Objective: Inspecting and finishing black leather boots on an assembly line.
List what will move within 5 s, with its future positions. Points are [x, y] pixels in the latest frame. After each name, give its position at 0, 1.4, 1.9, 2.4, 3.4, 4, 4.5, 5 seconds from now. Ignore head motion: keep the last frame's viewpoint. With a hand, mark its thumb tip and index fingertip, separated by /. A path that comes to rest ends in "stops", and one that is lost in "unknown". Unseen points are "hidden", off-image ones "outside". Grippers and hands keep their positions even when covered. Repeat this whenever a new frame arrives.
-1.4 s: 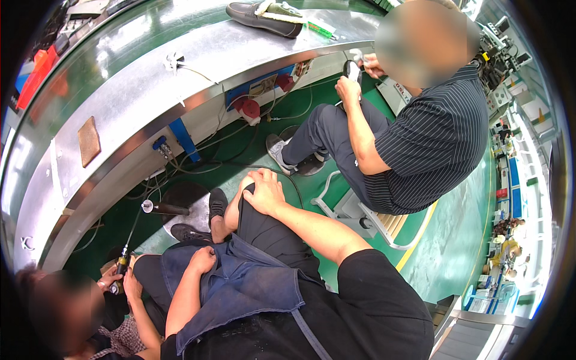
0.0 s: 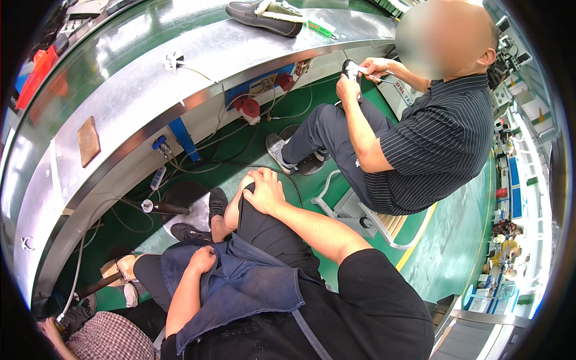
left hand: [213, 256]/[211, 254] [215, 257]/[212, 254] [214, 257]/[212, 254] [214, 257]/[213, 254] [216, 256]/[214, 252] [224, 251]/[222, 250] stops

